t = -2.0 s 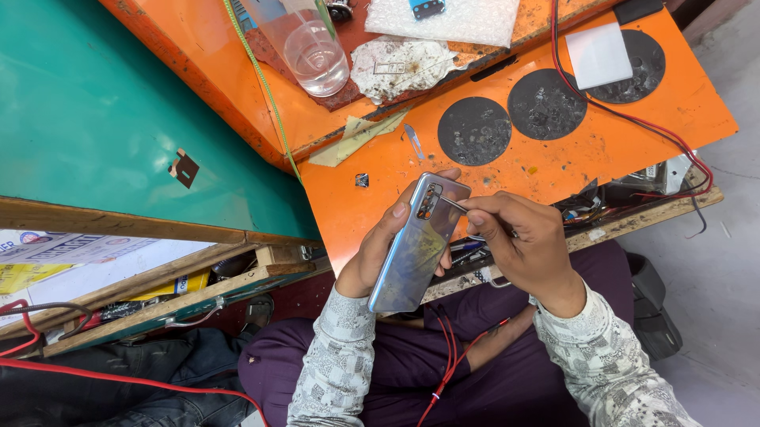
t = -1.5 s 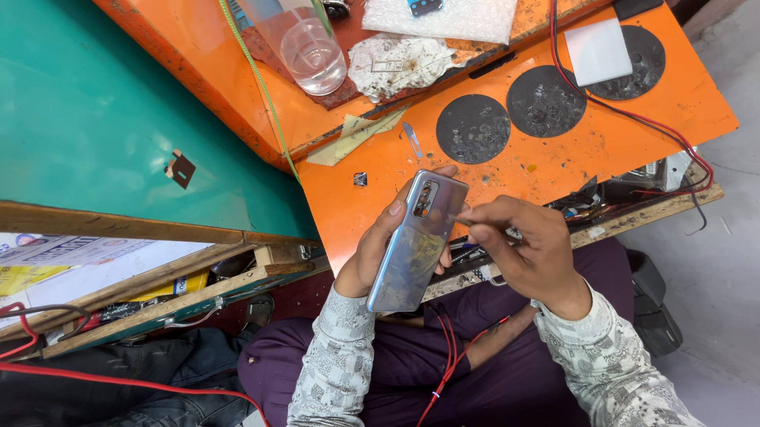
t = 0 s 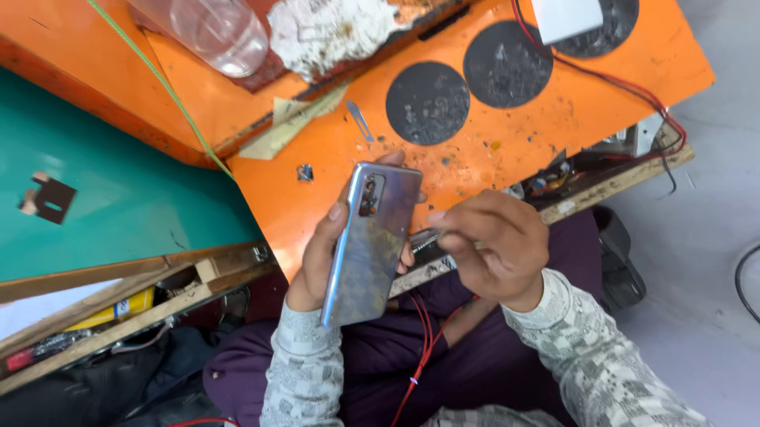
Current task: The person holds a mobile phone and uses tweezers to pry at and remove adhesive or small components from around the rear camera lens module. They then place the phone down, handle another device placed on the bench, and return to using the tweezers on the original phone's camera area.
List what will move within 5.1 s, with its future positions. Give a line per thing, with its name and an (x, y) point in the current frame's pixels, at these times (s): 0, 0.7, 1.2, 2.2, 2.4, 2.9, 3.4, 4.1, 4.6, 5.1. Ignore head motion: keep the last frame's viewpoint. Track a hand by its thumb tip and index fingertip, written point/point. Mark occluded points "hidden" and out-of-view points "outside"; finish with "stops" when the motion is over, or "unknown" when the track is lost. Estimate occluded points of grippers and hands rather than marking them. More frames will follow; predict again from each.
silver-blue smartphone: (372, 244) (365, 262) (353, 258) (352, 256) (353, 264) (352, 254) stops
metal tweezers: (437, 232) (430, 235) (424, 206) (423, 203) (419, 208) (409, 212) (407, 211) (404, 211) stops
left hand: (337, 205)/(395, 163) (351, 223)/(408, 182) (330, 215)/(395, 167) (325, 213)/(392, 166) (337, 223)/(398, 173) (316, 209)/(381, 158) (318, 212)/(381, 159) (324, 214)/(381, 154) (315, 214)/(380, 156) (315, 218)/(381, 159)
right hand: (437, 237)/(440, 220) (426, 209)/(423, 178) (418, 211)/(410, 192) (421, 207)/(409, 190) (417, 211)/(402, 196) (418, 221)/(396, 207) (414, 222)/(395, 207) (410, 221)/(391, 200) (411, 227)/(395, 204) (407, 228)/(391, 205)

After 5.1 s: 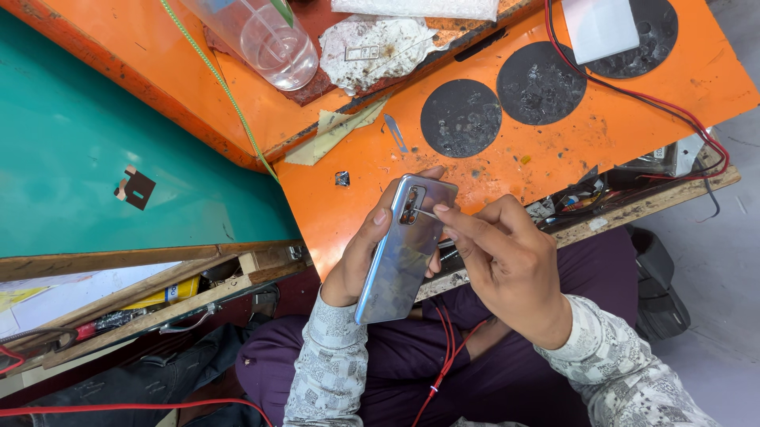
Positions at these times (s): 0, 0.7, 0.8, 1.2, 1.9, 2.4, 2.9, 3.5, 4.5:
right hand: (452, 231)/(441, 207) (451, 244)/(440, 222) (452, 245)/(441, 221) (448, 245)/(435, 222) (445, 242)/(445, 222) (442, 236)/(440, 225) (442, 237)/(443, 219) (446, 241)/(446, 221) (439, 232)/(440, 223)

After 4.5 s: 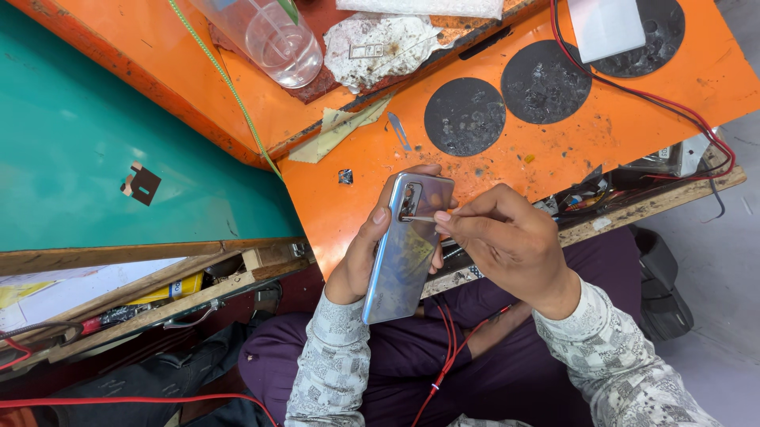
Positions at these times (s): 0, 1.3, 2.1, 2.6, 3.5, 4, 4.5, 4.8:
right hand: (444, 231)/(444, 223) (453, 230)/(453, 210) (447, 232)/(452, 216) (448, 232)/(457, 212) (445, 232)/(446, 210) (446, 229)/(451, 212) (444, 229)/(455, 215) (450, 224)/(450, 205)

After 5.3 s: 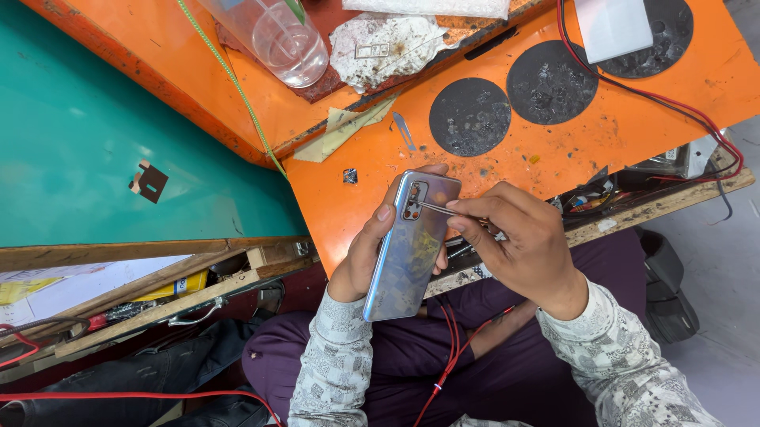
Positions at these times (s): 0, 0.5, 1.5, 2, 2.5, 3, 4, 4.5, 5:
right hand: (451, 225)/(455, 207) (448, 223)/(460, 207) (454, 222)/(461, 210) (453, 219)/(464, 205) (452, 222)/(468, 201) (450, 224)/(464, 198) (462, 213)/(458, 200) (456, 230)/(459, 209) (449, 231)/(461, 200)

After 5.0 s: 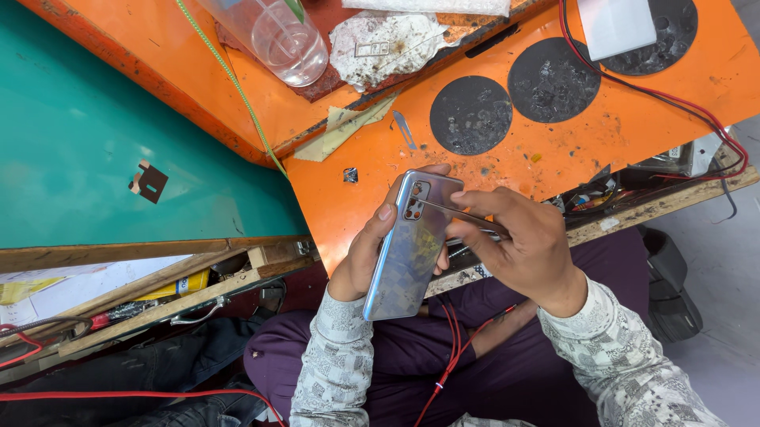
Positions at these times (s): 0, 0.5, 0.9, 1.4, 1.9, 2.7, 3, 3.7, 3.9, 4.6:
right hand: (451, 230)/(462, 199) (450, 228)/(457, 202) (453, 227)/(452, 205) (447, 226)/(453, 206) (443, 233)/(458, 210) (446, 231)/(451, 207) (446, 236)/(452, 210) (446, 231)/(463, 206) (443, 228)/(457, 211) (541, 398)/(533, 376)

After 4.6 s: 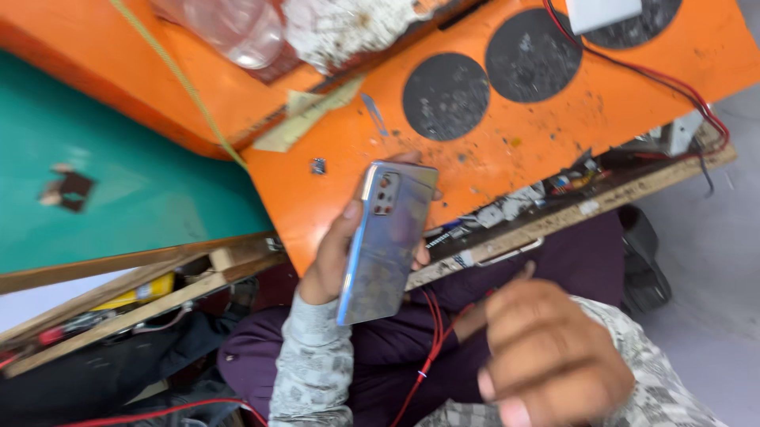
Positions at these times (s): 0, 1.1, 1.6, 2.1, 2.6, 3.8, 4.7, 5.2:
silver-blue smartphone: (387, 243) (400, 247) (395, 251) (401, 253) (400, 254) (401, 263) stops
metal tweezers: hidden hidden (448, 203) (451, 203) (466, 236) (456, 257) hidden hidden
left hand: (357, 201)/(410, 161) (362, 203)/(414, 165) (362, 208)/(416, 160) (377, 206)/(425, 162) (371, 210)/(426, 164) (394, 227)/(435, 178) stops
right hand: (529, 413)/(520, 387) (483, 262)/(490, 264) (445, 209)/(454, 197) (442, 207)/(449, 197) (446, 216)/(466, 193) (428, 217)/(429, 205) (426, 225)/(426, 215) (429, 228)/(431, 212)

